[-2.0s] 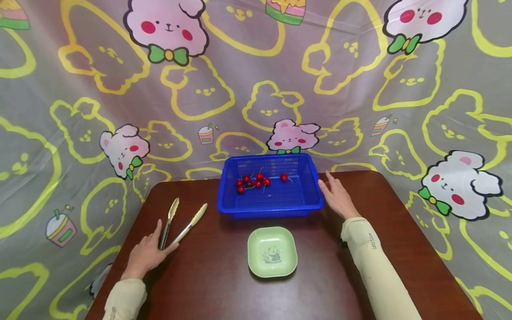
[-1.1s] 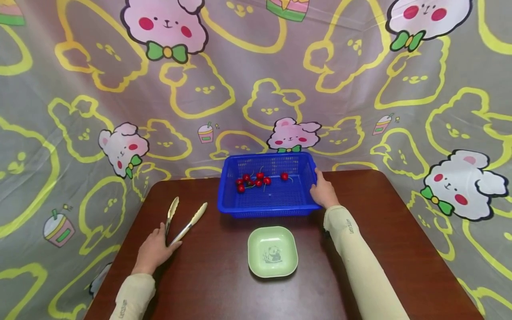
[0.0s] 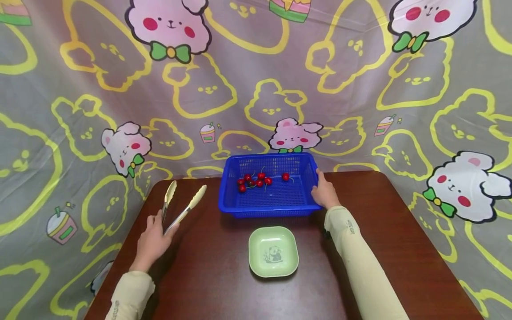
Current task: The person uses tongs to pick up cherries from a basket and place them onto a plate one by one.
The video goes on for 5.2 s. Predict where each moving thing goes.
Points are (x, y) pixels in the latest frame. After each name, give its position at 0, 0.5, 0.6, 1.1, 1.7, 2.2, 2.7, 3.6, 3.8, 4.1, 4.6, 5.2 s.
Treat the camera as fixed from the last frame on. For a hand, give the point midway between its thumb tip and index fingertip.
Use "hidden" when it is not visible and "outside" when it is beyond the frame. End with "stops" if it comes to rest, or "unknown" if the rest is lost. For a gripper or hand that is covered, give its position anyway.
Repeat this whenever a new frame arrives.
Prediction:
metal tongs with cream tips: (174, 216) (185, 203) (187, 202) (202, 196) (223, 187) (234, 182) (242, 181) (250, 184) (251, 186) stops
left hand: (167, 218) (178, 206) (181, 205) (196, 198) (215, 189) (230, 183) (237, 183) (245, 185) (246, 186) (248, 188) stops

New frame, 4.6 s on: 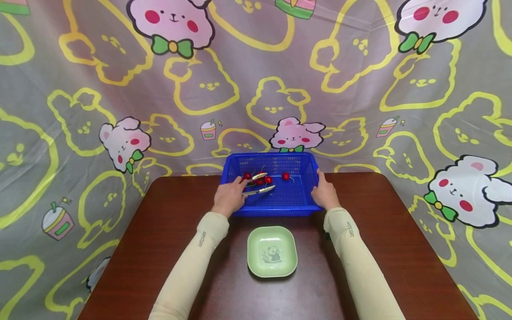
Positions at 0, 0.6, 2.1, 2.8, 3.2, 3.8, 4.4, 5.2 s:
metal tongs with cream tips: (254, 187) (254, 187) (254, 186) (254, 185) (254, 184) (253, 184) (250, 186) (244, 196)
left hand: (247, 188) (247, 189) (249, 187) (249, 187) (249, 186) (249, 187) (245, 191) (236, 203)

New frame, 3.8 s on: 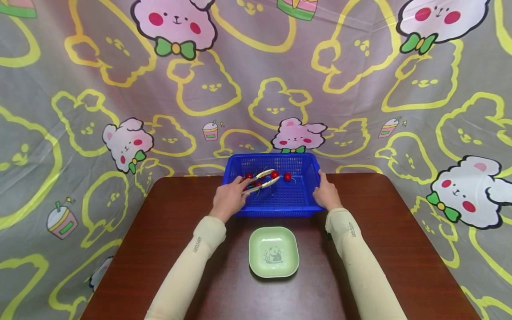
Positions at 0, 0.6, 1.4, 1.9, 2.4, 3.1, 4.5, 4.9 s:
metal tongs with cream tips: (255, 184) (252, 187) (246, 196) (250, 212) (252, 227) (253, 240) (256, 246) (255, 246)
red cherry: (274, 175) (276, 176) (274, 183) (280, 198) (288, 215) (288, 232) (284, 240) (284, 241)
left hand: (251, 188) (247, 192) (237, 203) (238, 218) (243, 231) (245, 243) (249, 247) (248, 247)

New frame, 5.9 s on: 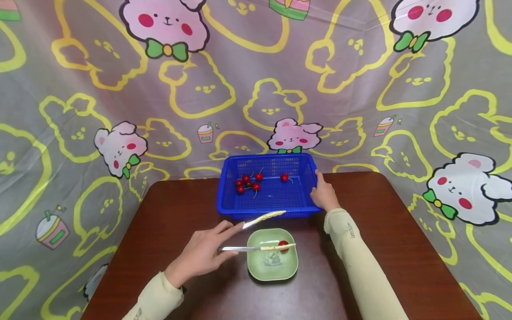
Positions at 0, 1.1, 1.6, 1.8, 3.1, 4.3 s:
metal tongs with cream tips: (250, 237) (242, 187) (242, 184) (242, 187) (243, 191) (245, 191)
left hand: (241, 240) (234, 192) (236, 188) (236, 190) (237, 194) (238, 195)

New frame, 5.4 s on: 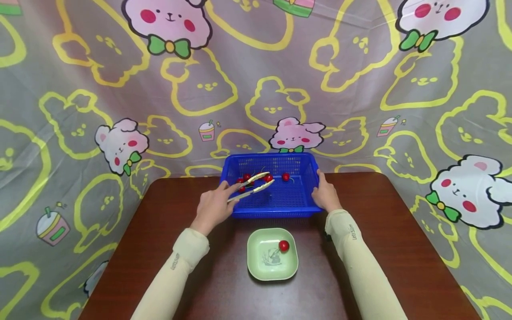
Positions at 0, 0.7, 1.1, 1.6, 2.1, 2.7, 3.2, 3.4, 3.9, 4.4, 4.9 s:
metal tongs with cream tips: (246, 189) (245, 198) (242, 208) (239, 227) (242, 239) (243, 248) stops
red cherry: (268, 178) (273, 186) (273, 195) (274, 213) (275, 229) (274, 239) stops
left hand: (240, 193) (238, 204) (235, 214) (231, 232) (232, 243) (235, 252) (234, 253) (234, 254) (235, 253) stops

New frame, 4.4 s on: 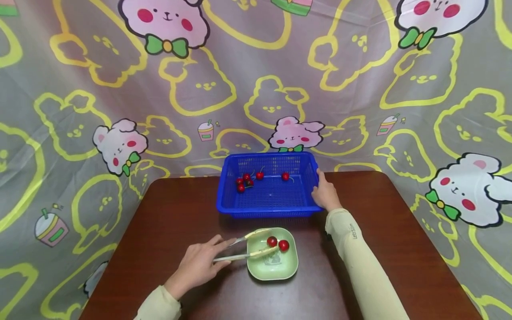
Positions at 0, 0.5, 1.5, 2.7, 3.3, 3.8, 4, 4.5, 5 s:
metal tongs with cream tips: (242, 248) (240, 245) (241, 232) (241, 189) (243, 183) (244, 183) stops
left hand: (233, 252) (233, 249) (235, 236) (234, 193) (239, 186) (240, 185) stops

